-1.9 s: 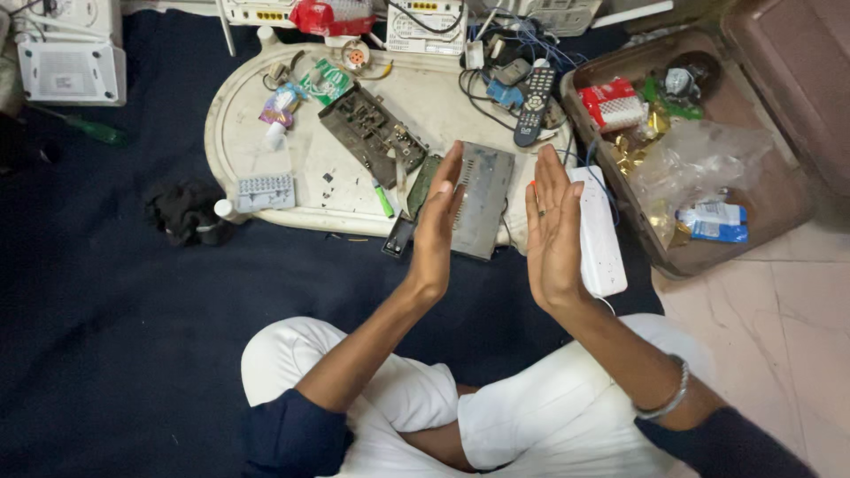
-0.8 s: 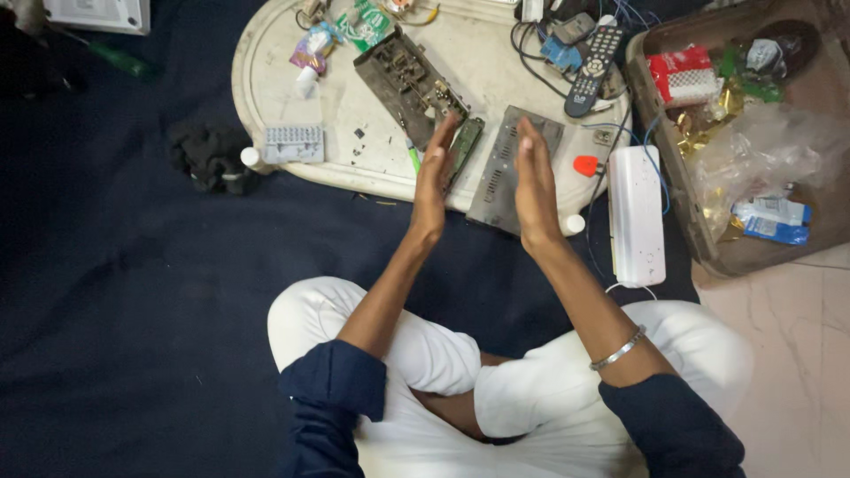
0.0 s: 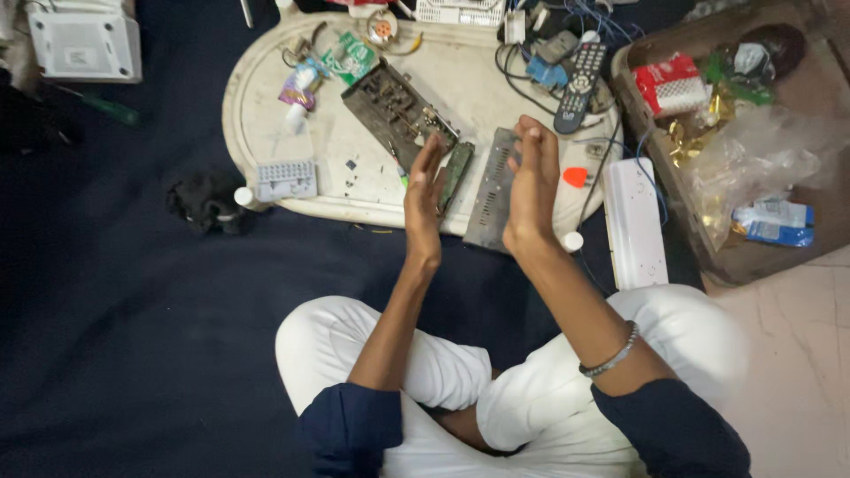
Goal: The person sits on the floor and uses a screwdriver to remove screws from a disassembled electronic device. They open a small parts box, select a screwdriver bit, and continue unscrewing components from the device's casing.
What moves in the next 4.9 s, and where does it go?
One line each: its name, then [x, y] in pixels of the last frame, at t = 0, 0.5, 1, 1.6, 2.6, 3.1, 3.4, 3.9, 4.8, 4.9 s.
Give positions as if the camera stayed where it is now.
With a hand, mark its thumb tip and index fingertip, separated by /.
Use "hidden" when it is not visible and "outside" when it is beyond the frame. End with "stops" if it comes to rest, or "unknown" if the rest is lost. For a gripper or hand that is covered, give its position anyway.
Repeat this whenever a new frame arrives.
open black device casing with circuit board: [397, 114] [397, 114] [397, 114] [397, 114] [397, 114] [397, 114] [397, 114] [377, 122] [395, 110] [395, 110]
black front panel with green circuit strip: [450, 183] [450, 183] [450, 183] [450, 183] [415, 191] [411, 176] [435, 165] [403, 197] [430, 119] [471, 91]
light green screwdriver: [404, 179] hidden hidden hidden hidden hidden hidden hidden [384, 151] [387, 148]
left hand: [420, 174]/[432, 138] [413, 165]/[423, 130] [409, 134]/[420, 100] [369, 150]/[380, 114] [403, 185]/[403, 158] [413, 175]/[400, 150] [415, 185]/[406, 170] [404, 192]/[411, 170] [415, 198]/[422, 176] [415, 198]/[415, 175]
right hand: [535, 131]/[521, 119] [546, 133]/[537, 120] [516, 96]/[500, 89] [457, 114]/[457, 98] [452, 166]/[452, 150] [466, 139]/[470, 123] [492, 122]/[496, 110] [414, 191]/[420, 160] [452, 148]/[461, 112] [447, 156]/[448, 128]

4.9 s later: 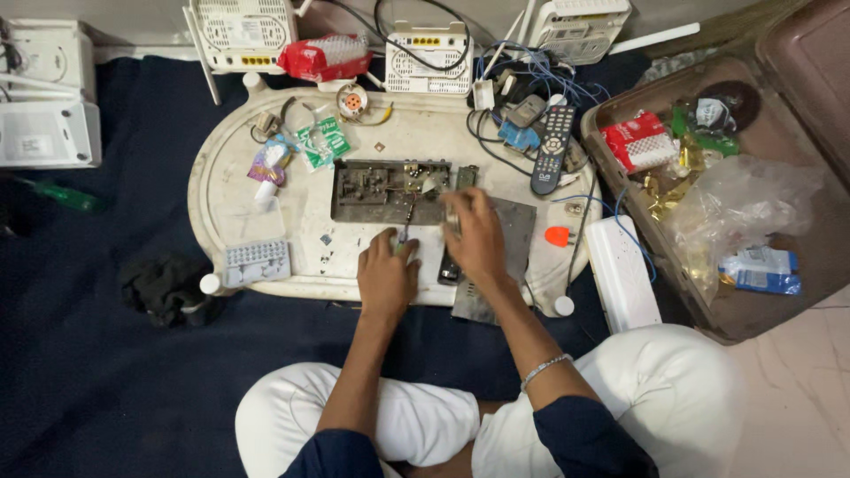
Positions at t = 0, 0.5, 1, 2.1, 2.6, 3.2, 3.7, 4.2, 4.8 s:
open black device casing with circuit board: [389, 191] [389, 191] [389, 191] [404, 203] [402, 202] [401, 202] [402, 196] stops
light green screwdriver: [402, 240] [420, 236] [434, 211] [472, 200] [464, 201] [463, 196] [465, 187] [467, 185] [480, 182]
left hand: [415, 265]/[414, 244] [422, 234]/[405, 219] [403, 229]/[397, 211] [413, 243]/[405, 215] [418, 244]/[401, 211] [426, 237]/[418, 222] [421, 225]/[417, 222] [423, 222]/[421, 216] [412, 216]/[408, 215]
right hand: [445, 228]/[444, 203] [429, 236]/[419, 202] [437, 225]/[430, 199] [465, 198]/[462, 199] [459, 200]/[460, 206] [465, 195]/[482, 180] [465, 188]/[483, 166] [447, 204]/[490, 167] [449, 199]/[505, 159]

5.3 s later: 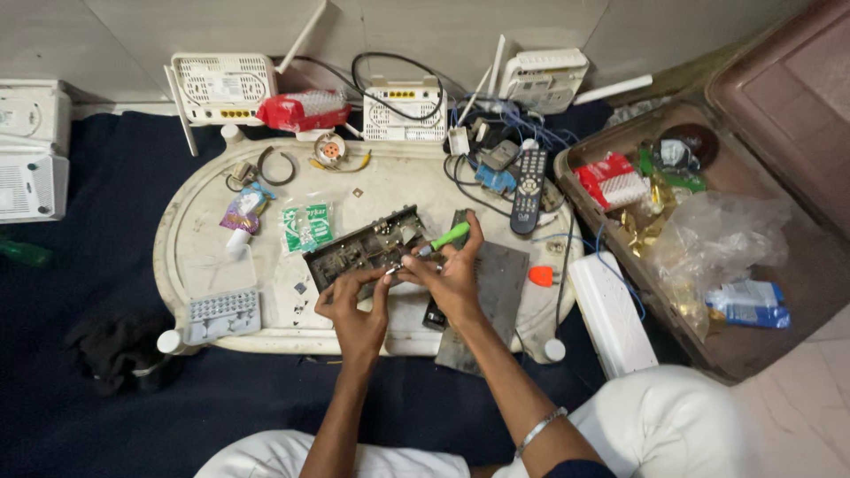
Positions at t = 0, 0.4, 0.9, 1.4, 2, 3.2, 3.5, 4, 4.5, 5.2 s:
small clear screwdriver bit box: [223, 316] [223, 316] [223, 316] [223, 316] [223, 316] [223, 316] [223, 316] [223, 316] [237, 303] [289, 292]
left hand: [390, 280]/[382, 274] [388, 279]/[382, 278] [381, 273]/[377, 268] [383, 275]/[379, 270] [390, 274]/[385, 271] [395, 274]/[393, 267] [393, 273]/[391, 268] [389, 273]/[384, 270] [331, 285]/[315, 281] [346, 274]/[331, 266]

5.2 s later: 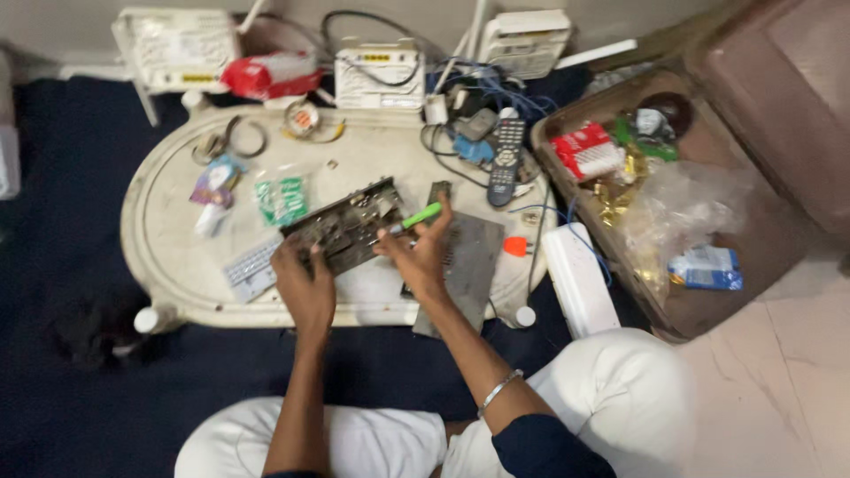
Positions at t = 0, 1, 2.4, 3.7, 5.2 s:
open black device casing with circuit board: [345, 230] [383, 211] stops
light green screwdriver: [414, 219] [412, 222] [336, 291] [340, 300] [338, 293]
small clear screwdriver bit box: [255, 270] [298, 261] [311, 256] [324, 264] [322, 269]
left hand: [316, 249]/[301, 242] [366, 256]/[362, 252] [298, 256]/[297, 250] [306, 257]/[304, 253] [292, 249]/[253, 244]
right hand: [386, 233]/[441, 193] [389, 246]/[433, 195] [357, 295]/[338, 282] [355, 299]/[341, 291] [359, 296]/[341, 282]

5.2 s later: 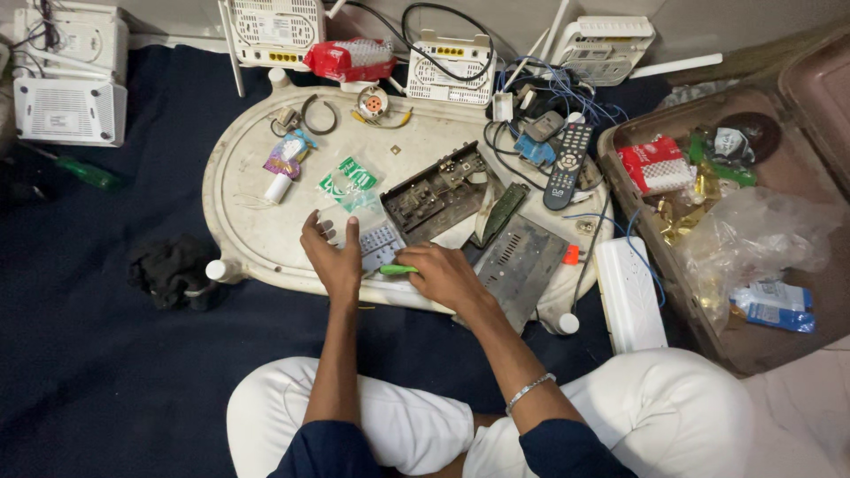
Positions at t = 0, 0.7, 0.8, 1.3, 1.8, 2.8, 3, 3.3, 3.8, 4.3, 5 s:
light green screwdriver: [393, 270] [410, 257] [413, 241] [402, 259] [405, 255] [450, 242] [455, 246] [454, 244] [451, 252] [482, 217] [512, 215]
small clear screwdriver bit box: [379, 246] [387, 241] [382, 236] [383, 237] [389, 233] [403, 248] [405, 251] [404, 249] [401, 259] [405, 258] [393, 238]
left hand: [353, 223]/[318, 215] [398, 271]/[373, 242] [407, 272]/[376, 244] [408, 273]/[376, 238] [407, 270]/[360, 221] [413, 287]/[382, 227] [414, 284]/[385, 233] [413, 279]/[400, 218] [416, 303]/[408, 227] [420, 298]/[409, 228] [415, 269]/[380, 215]
right hand: [412, 275]/[397, 259] [420, 263]/[408, 247] [419, 257]/[414, 237] [415, 272]/[403, 246] [415, 278]/[406, 245] [464, 257]/[459, 237] [472, 258]/[460, 238] [466, 261]/[460, 239] [460, 265]/[453, 246] [475, 230]/[470, 218] [504, 219]/[500, 214]

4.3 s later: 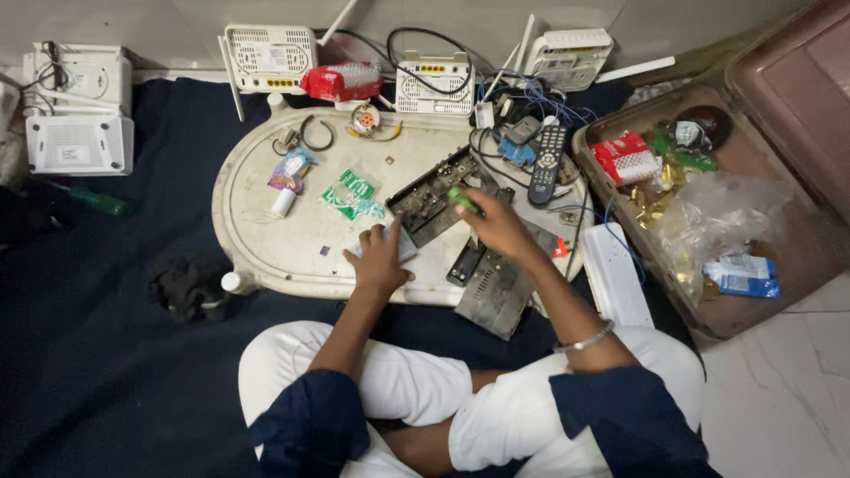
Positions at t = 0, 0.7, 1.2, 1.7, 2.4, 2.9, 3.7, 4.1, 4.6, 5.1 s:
light green screwdriver: [462, 200] [490, 199] [464, 211] [454, 217] [416, 236] [400, 245] [382, 267] stops
small clear screwdriver bit box: [396, 246] [383, 228] [378, 227] [368, 225] [373, 217] [351, 232] [326, 242] stops
green and white plastic packet: [351, 194] [351, 194] [351, 194] [351, 194] [351, 194] [351, 194] [347, 184] [344, 180] [362, 171] [377, 159]
left hand: [412, 283]/[397, 217] [406, 255]/[370, 207] [383, 218]/[362, 206] [343, 201]/[336, 196] [380, 222]/[361, 202] [357, 237]/[343, 211] [384, 227]/[368, 214] [386, 219]/[370, 202] [375, 207]/[371, 188] [403, 232]/[400, 203]
right hand: [456, 212]/[452, 203] [483, 203]/[479, 200] [463, 212]/[464, 210] [453, 221]/[455, 215] [421, 244]/[421, 238] [403, 267]/[397, 246] [407, 263]/[402, 250] [413, 259]/[411, 234] [415, 260]/[413, 234] [417, 261]/[414, 228]

